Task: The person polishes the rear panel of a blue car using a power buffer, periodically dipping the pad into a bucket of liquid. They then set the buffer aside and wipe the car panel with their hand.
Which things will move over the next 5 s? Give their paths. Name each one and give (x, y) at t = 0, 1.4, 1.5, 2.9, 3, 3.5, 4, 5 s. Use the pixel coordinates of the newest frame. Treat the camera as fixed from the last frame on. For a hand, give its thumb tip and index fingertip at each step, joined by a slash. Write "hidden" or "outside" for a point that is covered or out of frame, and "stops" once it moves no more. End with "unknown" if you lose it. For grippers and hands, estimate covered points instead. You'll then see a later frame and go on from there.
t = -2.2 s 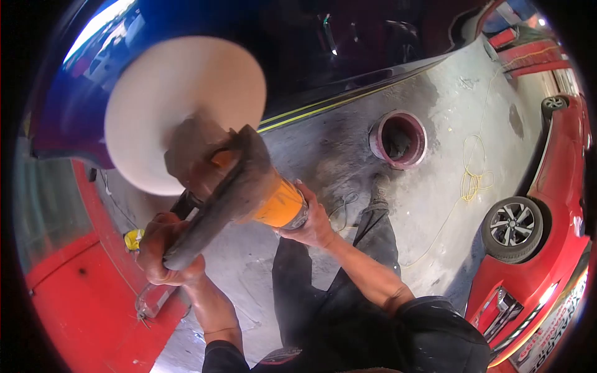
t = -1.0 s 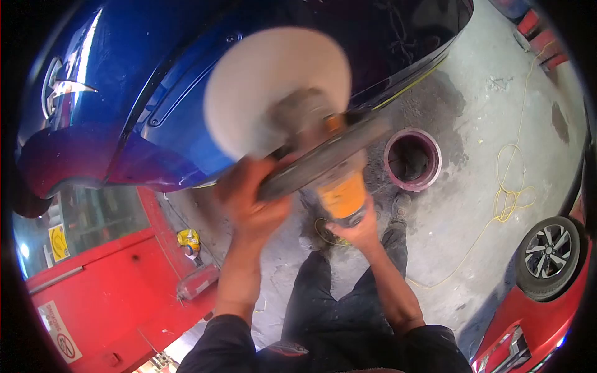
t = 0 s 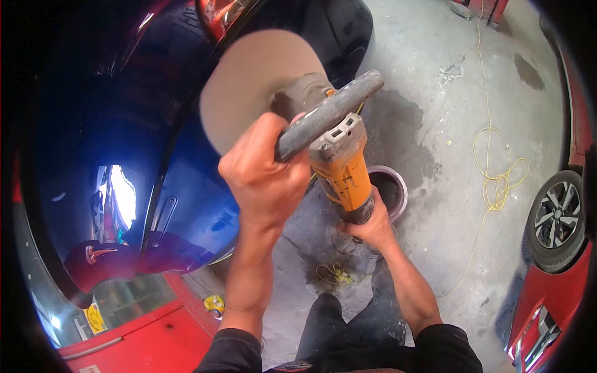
orange power buffer with white pad: (322, 131) (311, 208) (332, 195) (210, 285) (209, 289) (253, 266) (304, 244) (312, 245)
left hand: (299, 126)/(284, 141) (301, 206)/(289, 214) (327, 177)/(319, 179) (197, 313)/(191, 311) (197, 321)/(190, 313) (236, 281)/(232, 283) (304, 243)/(300, 239) (329, 251)/(325, 255)
right hand: (341, 227)/(358, 184) (308, 285)/(329, 255) (323, 273)/(342, 242) (240, 316)/(253, 295) (237, 321)/(249, 298) (265, 306)/(286, 284) (305, 272)/(315, 258) (304, 291)/(309, 272)

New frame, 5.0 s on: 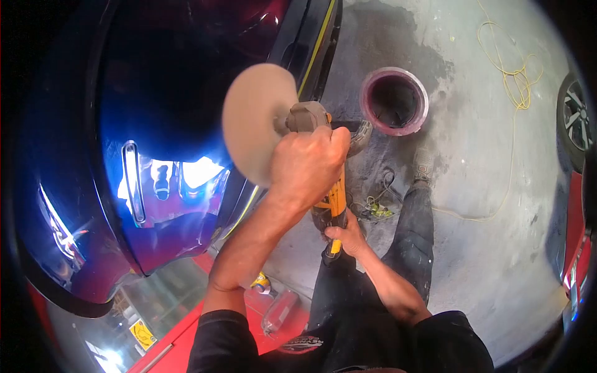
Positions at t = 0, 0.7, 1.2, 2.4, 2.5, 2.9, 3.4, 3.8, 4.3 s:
orange power buffer with white pad: (315, 154) (375, 54) (378, 54) (362, 80) (364, 72) outside (268, 145) (232, 248) (214, 206)
left hand: (336, 146)/(330, 151) (399, 18)/(397, 18) (399, 17)/(396, 16) (392, 46)/(389, 49) (392, 38)/(389, 41) outside (259, 184)/(238, 176) (223, 281)/(218, 282) (192, 246)/(193, 258)
right hand: (326, 229)/(328, 202) (377, 122)/(363, 126) (375, 117)/(364, 123) (374, 177)/(365, 162) (380, 170)/(369, 156) (397, 66)/(390, 55) (322, 218)/(338, 182) (279, 278)/(287, 243) (281, 245)/(289, 204)

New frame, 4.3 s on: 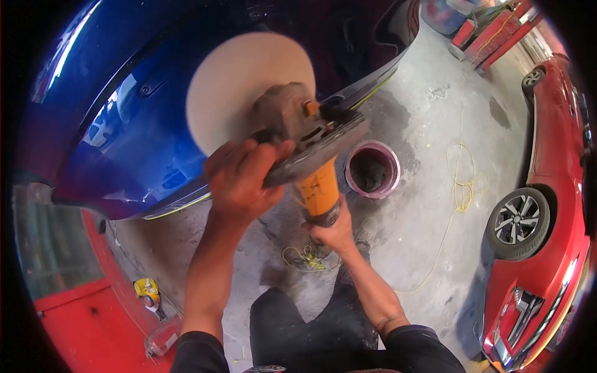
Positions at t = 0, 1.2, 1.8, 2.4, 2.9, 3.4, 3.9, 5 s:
orange power buffer with white pad: (298, 135) (151, 225) (300, 127) (428, 52) (399, 71) (465, 40) (457, 48) (436, 78)
left hand: (287, 144)/(273, 161) (128, 268)/(124, 264) (286, 143)/(277, 157) (452, 38)/(445, 39) (432, 64)/(433, 67) (481, 27)/(479, 24) (476, 40)/(477, 38) (459, 70)/(458, 69)
right hand: (304, 226)/(327, 189) (219, 262)/(226, 212) (318, 218)/(337, 177) (408, 136)/(415, 113) (402, 166)/(402, 133) (456, 104)/(450, 90) (448, 117)/(438, 103) (430, 154)/(427, 140)

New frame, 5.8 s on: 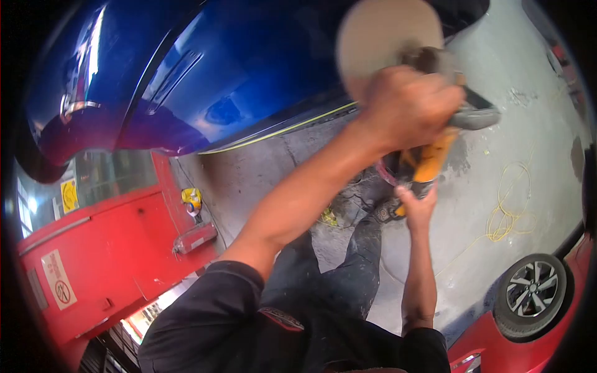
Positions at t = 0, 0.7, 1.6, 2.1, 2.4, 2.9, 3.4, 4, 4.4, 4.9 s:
orange power buffer with white pad: (431, 107) (259, 166) (189, 187) (217, 182) (186, 191) (202, 163) (162, 176) (159, 170) (138, 183) (128, 187)
left hand: (440, 117)/(443, 105) (230, 196)/(221, 187) (172, 207)/(167, 206) (189, 203)/(182, 203) (166, 208)/(165, 204) (168, 196)/(163, 198) (144, 206)/(142, 199) (139, 199)/(137, 196) (127, 200)/(127, 199) (124, 195)/(125, 199)
right hand: (396, 188)/(422, 168) (267, 220)/(293, 203) (214, 218)/(229, 197) (234, 217)/(253, 203) (214, 222)/(227, 199) (234, 204)/(253, 189) (198, 204)/(205, 178) (201, 207)/(210, 184) (173, 211)/(173, 187) (155, 206)/(147, 183)

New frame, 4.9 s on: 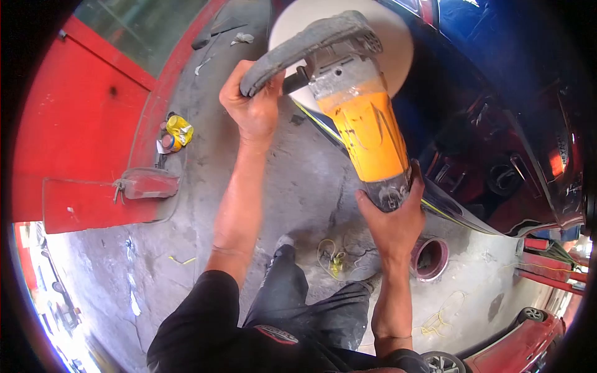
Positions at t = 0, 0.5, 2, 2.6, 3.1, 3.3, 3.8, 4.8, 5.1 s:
orange power buffer with white pad: (347, 89) (338, 105) (337, 84) (255, 75) (357, 185) (372, 194) (337, 141) (316, 77) (359, 93)
left hand: (279, 68)/(273, 78) (278, 97)/(275, 101) (267, 80)/(265, 84) (212, 84)/(212, 86) (313, 186)/(307, 185) (331, 196)/(325, 198) (290, 142)/(286, 150) (255, 74)/(256, 83) (291, 91)/(281, 95)
right hand: (363, 195)/(417, 163) (368, 204)/(416, 168) (360, 189)/(413, 154) (305, 144)/(334, 99) (377, 260)/(409, 229) (397, 265)/(421, 236) (385, 229)/(406, 189) (381, 192)/(414, 137) (399, 209)/(438, 164)

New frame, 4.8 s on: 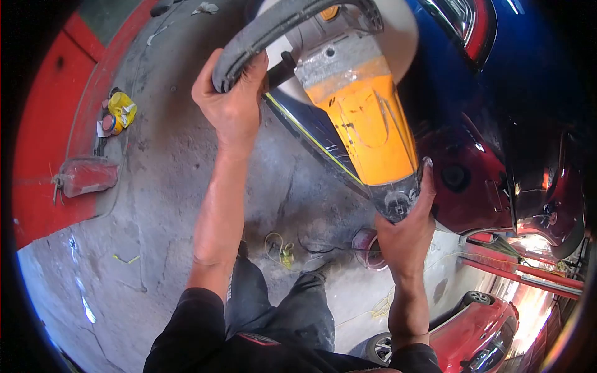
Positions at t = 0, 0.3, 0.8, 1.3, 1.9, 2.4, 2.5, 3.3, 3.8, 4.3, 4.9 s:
orange power buffer with white pad: (343, 76) (387, 109) (378, 110) (398, 146) (437, 212) (450, 232) (454, 235) (469, 239) (452, 212) (402, 179) (415, 218)
left hand: (261, 51)/(257, 65) (306, 87)/(291, 90) (284, 85)/(277, 78) (336, 116)/(326, 110) (426, 201)/(417, 202) (450, 239)/(448, 233) (458, 248)/(455, 241) (475, 257)/(473, 257) (443, 211)/(451, 213) (362, 176)/(352, 168) (423, 251)/(414, 246)
right hand: (380, 214)/(426, 165) (393, 230)/(443, 193) (377, 220)/(425, 187) (381, 232)/(428, 204) (401, 257)/(439, 240) (410, 266)/(440, 254) (411, 268)/(440, 257) (416, 272)/(442, 267) (403, 260)/(440, 241) (381, 242)/(415, 217) (365, 264)/(398, 255)

